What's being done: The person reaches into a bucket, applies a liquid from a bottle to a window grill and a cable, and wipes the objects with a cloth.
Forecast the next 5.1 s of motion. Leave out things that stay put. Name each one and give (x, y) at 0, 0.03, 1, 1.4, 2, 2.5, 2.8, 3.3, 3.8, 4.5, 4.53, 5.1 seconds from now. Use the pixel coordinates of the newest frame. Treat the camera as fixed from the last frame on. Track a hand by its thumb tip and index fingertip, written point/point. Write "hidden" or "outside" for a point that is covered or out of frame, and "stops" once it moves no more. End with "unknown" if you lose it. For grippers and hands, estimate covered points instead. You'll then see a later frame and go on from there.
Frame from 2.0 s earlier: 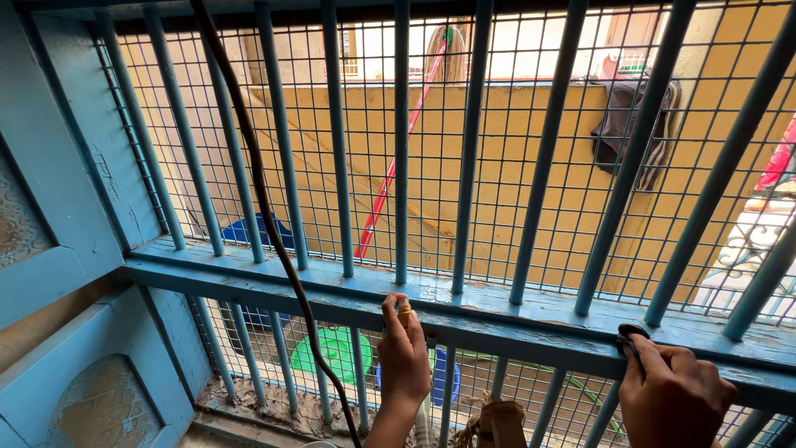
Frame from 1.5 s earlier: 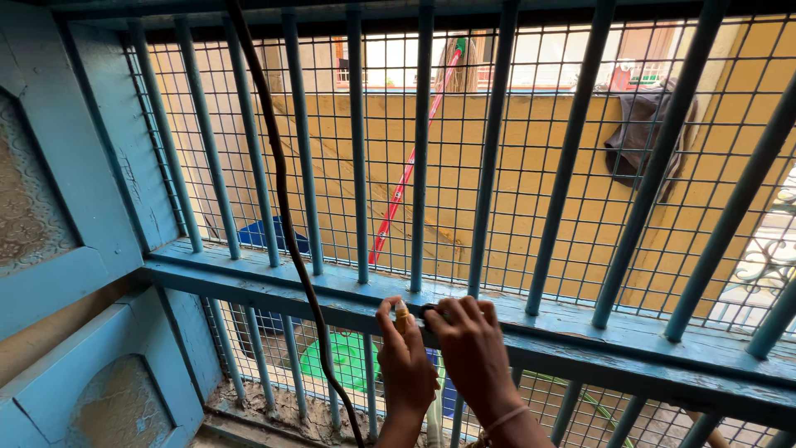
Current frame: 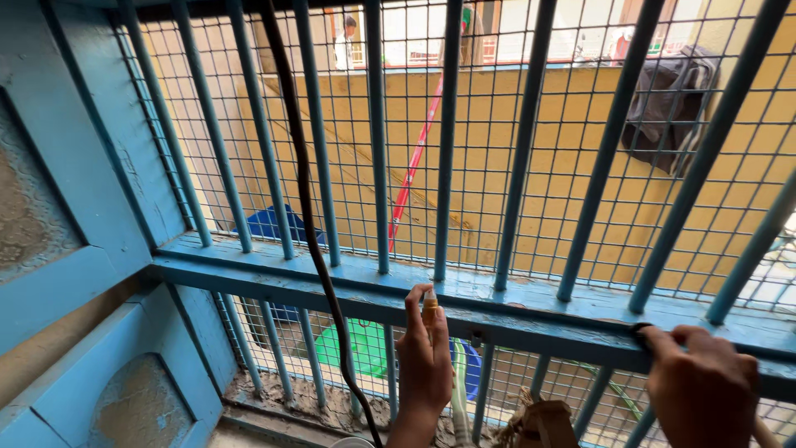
small amber spray bottle: (432, 321) (435, 320) (436, 318) (434, 319) (441, 320) (451, 316) (469, 324) (459, 316) (415, 313) (380, 318) (381, 320) (413, 330)
small dark cloth: (641, 333) (656, 334) (661, 333) (501, 312) (527, 314) (721, 336) (509, 318) (513, 311) (634, 326) (425, 300) (441, 302) (591, 321)
left hand: (431, 308)/(425, 285) (436, 307)/(429, 284) (440, 306)/(434, 285) (437, 307)/(433, 287) (447, 305)/(440, 284) (457, 304)/(454, 285) (473, 309)/(468, 288) (458, 300)/(453, 282) (416, 293)/(411, 276) (381, 299)/(368, 279) (382, 299)/(370, 280) (407, 305)/(398, 285)
right hand: (646, 348)/(642, 329) (666, 351)/(663, 334) (672, 348)/(667, 338) (516, 327)/(509, 312) (539, 334)/(537, 330) (719, 349)/(714, 338) (528, 335)/(522, 319) (528, 328)/(526, 317) (647, 347)/(635, 325) (448, 319)/(438, 306) (467, 323)/(457, 311) (588, 332)/(579, 317)

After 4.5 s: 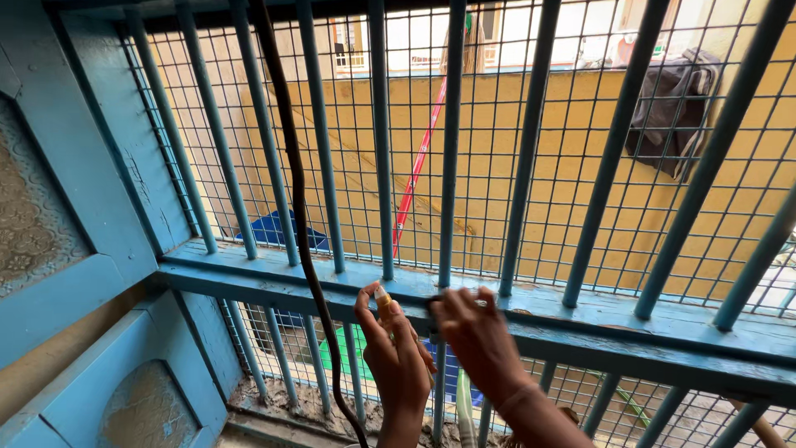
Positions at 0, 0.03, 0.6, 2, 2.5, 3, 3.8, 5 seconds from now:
small amber spray bottle: (391, 325) (392, 327) (424, 337) (421, 367) (426, 366) (431, 365) (273, 378) (224, 354)
small dark cloth: (434, 306) (451, 308) (602, 328) (592, 359) (559, 355) (534, 328) (394, 323) (260, 299)
left hand: (392, 306)/(379, 286) (393, 306)/(380, 287) (418, 312)/(408, 292) (412, 341)/(407, 321) (421, 343)/(417, 324) (427, 341)/(423, 321) (265, 340)/(271, 305) (220, 326)/(227, 311)
right hand: (457, 326)/(448, 313) (477, 329)/(467, 318) (600, 340)/(590, 324) (594, 364)/(598, 356) (570, 356)/(574, 348) (545, 340)/(545, 323) (417, 327)/(400, 318) (265, 306)/(257, 306)

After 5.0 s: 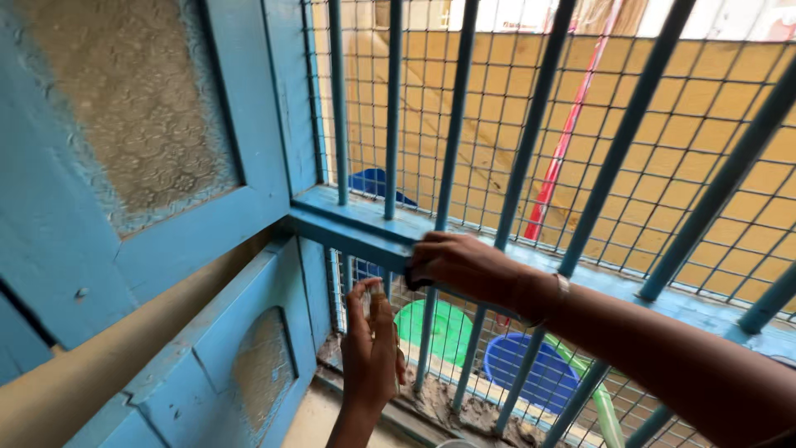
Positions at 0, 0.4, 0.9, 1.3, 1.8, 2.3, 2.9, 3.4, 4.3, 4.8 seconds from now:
small amber spray bottle: (383, 333) (402, 341) (386, 344) (359, 347) (379, 350) (367, 355) (398, 354) (393, 350) (422, 368) (429, 371)
small dark cloth: (415, 275) (592, 321) (448, 265) (373, 253) (447, 267) (413, 279) (432, 281) (442, 277) (570, 328) (490, 292)
left hand: (385, 302)/(382, 283) (392, 308)/(395, 291) (374, 308)/(376, 292) (350, 310)/(352, 295) (365, 312)/(368, 295) (356, 315)/(363, 294) (388, 312)/(388, 292) (387, 315)/(389, 295) (421, 326)/(420, 306) (426, 327)/(425, 306)
right hand: (421, 284)/(412, 283) (586, 327)/(566, 302) (454, 267)/(443, 255) (387, 259)/(380, 254) (462, 292)/(461, 294) (448, 301)/(439, 297) (456, 299)/(453, 295) (472, 304)/(463, 298) (573, 344)/(575, 345) (511, 303)/(515, 305)

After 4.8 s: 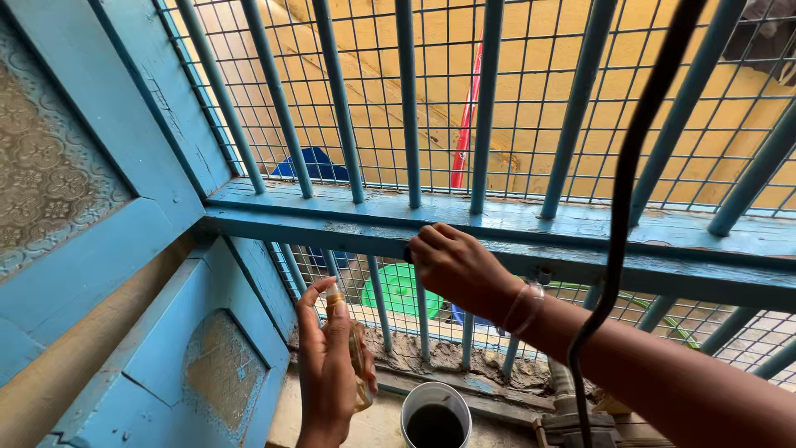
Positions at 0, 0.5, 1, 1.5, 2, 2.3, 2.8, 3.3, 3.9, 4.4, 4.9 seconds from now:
small amber spray bottle: (350, 345) (342, 347) (327, 358) (334, 364) (323, 375) (307, 379) (288, 376) (294, 364) (298, 380) (340, 409) (467, 383)
small dark cloth: (410, 253) (431, 266) (398, 287) (455, 270) (483, 268) (357, 255) (403, 255) (267, 230) (313, 239) (466, 266) (624, 272)
left hand: (337, 304)/(338, 283) (331, 311)/(334, 287) (308, 317)/(312, 291) (320, 325)/(325, 297) (303, 331)/(311, 305) (286, 340)/(295, 314) (271, 343)/(276, 317) (284, 338)/(277, 320) (287, 351)/(282, 327) (324, 368)/(328, 333) (474, 350)/(467, 316)
right hand: (432, 258)/(435, 259) (451, 275)/(444, 272) (392, 275)/(381, 250) (488, 276)/(451, 267) (527, 261)/(478, 261) (400, 242)/(362, 248) (474, 236)/(431, 258) (307, 232)/(263, 230) (363, 252)/(322, 257) (523, 277)/(476, 285) (686, 298)/(622, 285)

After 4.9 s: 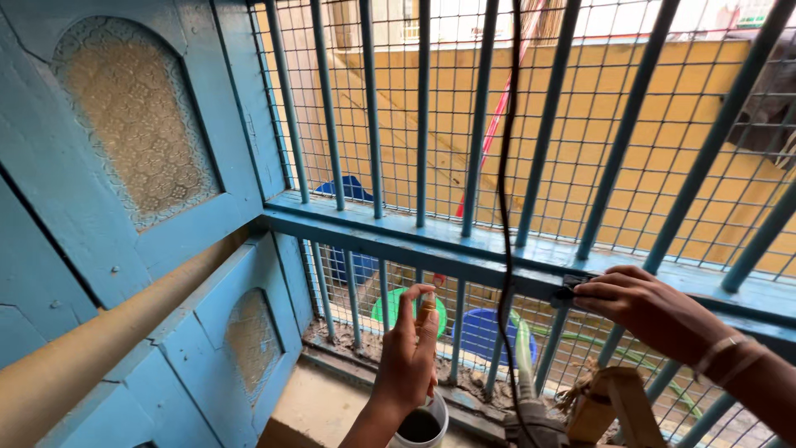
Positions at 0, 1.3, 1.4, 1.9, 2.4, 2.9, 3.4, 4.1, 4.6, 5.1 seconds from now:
small amber spray bottle: (427, 333) (468, 265) (466, 263) (463, 254) (466, 262) (463, 257) (466, 256) (470, 258) (466, 252) (468, 248)
small dark cloth: (568, 290) (504, 275) (499, 284) (525, 304) (519, 296) (513, 296) (513, 292) (508, 294) (504, 289) (504, 285)
left hand: (433, 309)/(434, 292) (472, 249)/(466, 231) (471, 248)/(464, 230) (471, 244)/(467, 227) (472, 247)/(466, 224) (470, 240)/(462, 220) stops
right hand: (613, 315)/(566, 299) (512, 297)/(508, 287) (514, 310)/(510, 300) (540, 339)/(521, 319) (520, 294)/(518, 274) (519, 282)/(513, 276) (519, 280)/(516, 279) (508, 272)/(518, 276) (504, 275)/(513, 275) (512, 276)/(516, 278)

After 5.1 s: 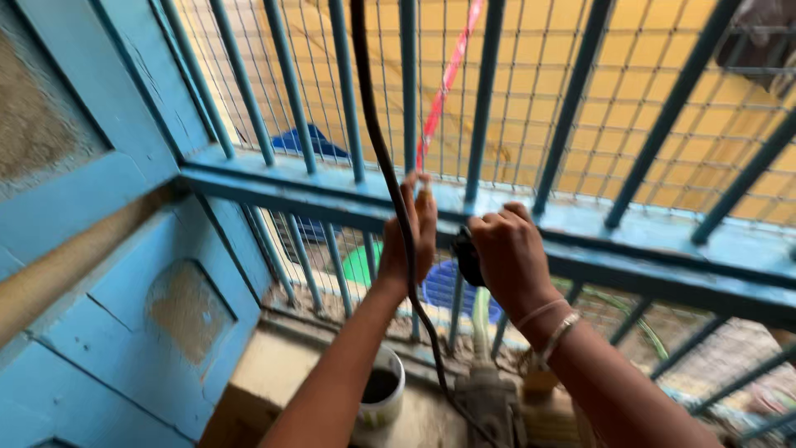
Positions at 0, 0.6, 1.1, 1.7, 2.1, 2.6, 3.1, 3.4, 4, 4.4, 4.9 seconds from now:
small amber spray bottle: (424, 214) (419, 223) (421, 222) (424, 220) (421, 217) (429, 227) (483, 249) (487, 250) (482, 243) (484, 241) (480, 236)
small dark cloth: (468, 256) (465, 264) (490, 250) (515, 265) (444, 228) (470, 270) (568, 291) (596, 306) (562, 282) (520, 266) (534, 266)
left hand: (429, 205)/(421, 178) (423, 201)/(416, 175) (426, 204)/(423, 182) (430, 207)/(427, 183) (425, 206)/(426, 186) (434, 215)/(431, 193) (492, 245)/(494, 216) (499, 244)/(498, 214) (493, 229)/(491, 205) (497, 228)/(495, 203) (491, 225)/(487, 200)
right hand: (477, 244)/(481, 248) (476, 242)/(479, 248) (510, 239)/(510, 231) (489, 268)/(505, 234) (448, 271)/(435, 241) (494, 284)/(493, 287) (570, 301)/(569, 279) (594, 345)/(591, 288) (576, 296)/(561, 272) (526, 276)/(522, 260) (547, 275)/(542, 258)

